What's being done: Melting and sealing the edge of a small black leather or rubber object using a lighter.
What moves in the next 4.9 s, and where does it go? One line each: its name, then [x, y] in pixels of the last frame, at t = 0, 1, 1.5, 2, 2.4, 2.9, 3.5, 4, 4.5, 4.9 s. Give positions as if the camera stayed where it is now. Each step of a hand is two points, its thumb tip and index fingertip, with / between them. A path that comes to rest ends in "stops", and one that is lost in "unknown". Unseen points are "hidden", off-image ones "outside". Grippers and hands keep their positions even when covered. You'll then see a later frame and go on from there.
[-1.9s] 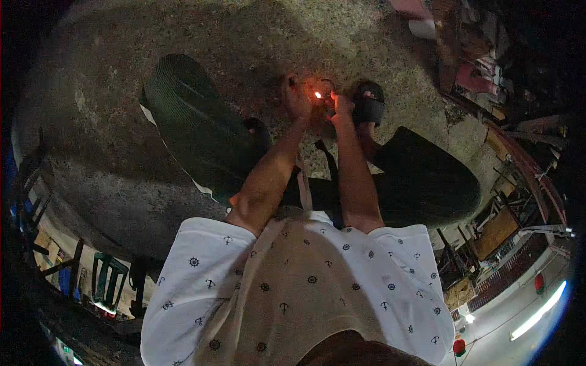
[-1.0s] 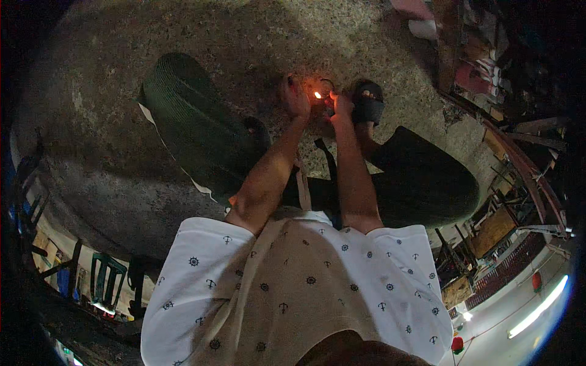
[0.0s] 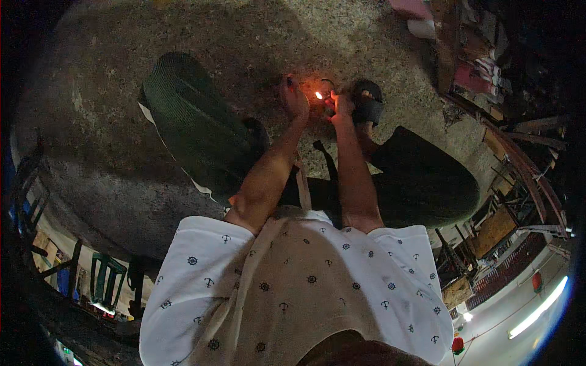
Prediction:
curved green mosquito coil piece: [332, 87] [338, 88] [337, 88] [338, 89] [338, 84] [362, 78] [397, 68] [425, 81] [431, 100] [526, 228]
red lighter: [289, 81] [296, 82] [293, 82] [295, 83] [294, 83] [300, 82] [287, 82] [287, 86] [300, 87] [344, 93]
left hand: [292, 78]/[286, 75] [303, 80]/[298, 76] [296, 79]/[292, 77] [301, 78]/[298, 76] [300, 79]/[294, 75] [306, 80]/[301, 76] [293, 80]/[287, 76] [291, 83]/[287, 79] [305, 83]/[301, 81] [353, 92]/[342, 90]
right hand: [329, 90]/[330, 92] [339, 93]/[339, 96] [334, 91]/[333, 94] [337, 92]/[339, 95] [341, 87]/[343, 89] [361, 83]/[361, 87] [403, 72]/[397, 67] [426, 90]/[420, 81] [438, 112]/[437, 105] [523, 230]/[528, 224]

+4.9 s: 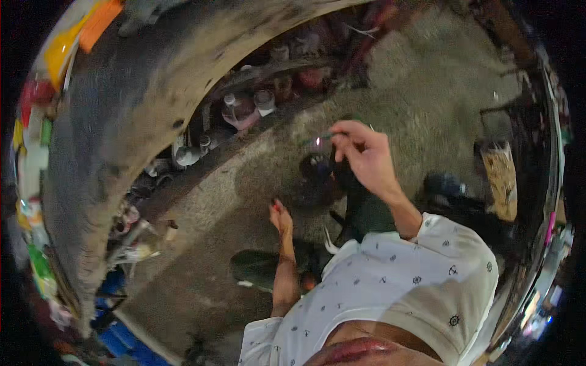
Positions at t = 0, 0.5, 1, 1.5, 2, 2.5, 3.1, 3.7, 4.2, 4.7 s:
curved green mosquito coil piece: [333, 135] [515, 42] hidden [520, 101] [542, 110] [504, 341] outside outside hidden hidden
red lighter: [276, 206] [319, 174] outside outside outside hidden hidden hidden hidden hidden
left hand: [274, 203]/[276, 204] [338, 162]/[334, 168] outside outside outside [538, 147]/[541, 152] unknown
right hand: [334, 141]/[329, 133] [520, 54]/[519, 44] unknown

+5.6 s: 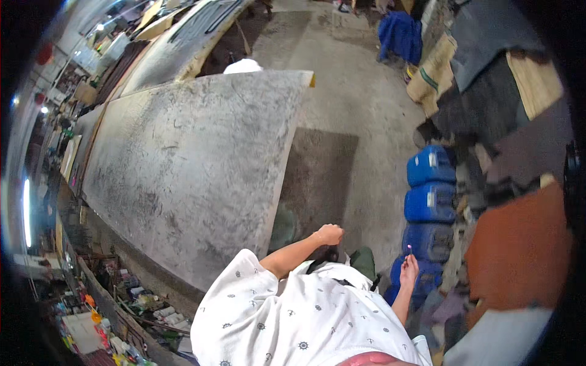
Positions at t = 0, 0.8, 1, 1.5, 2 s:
curved green mosquito coil piece: [409, 255] [357, 22] [351, 12] outside outside
left hand: [339, 238]/[339, 237] [332, 84]/[333, 87] [323, 59]/[324, 62] [287, 39]/[288, 42] [271, 12]/[272, 14]
right hand: [409, 257]/[409, 254] [361, 22]/[360, 22] [352, 12]/[352, 11] outside outside

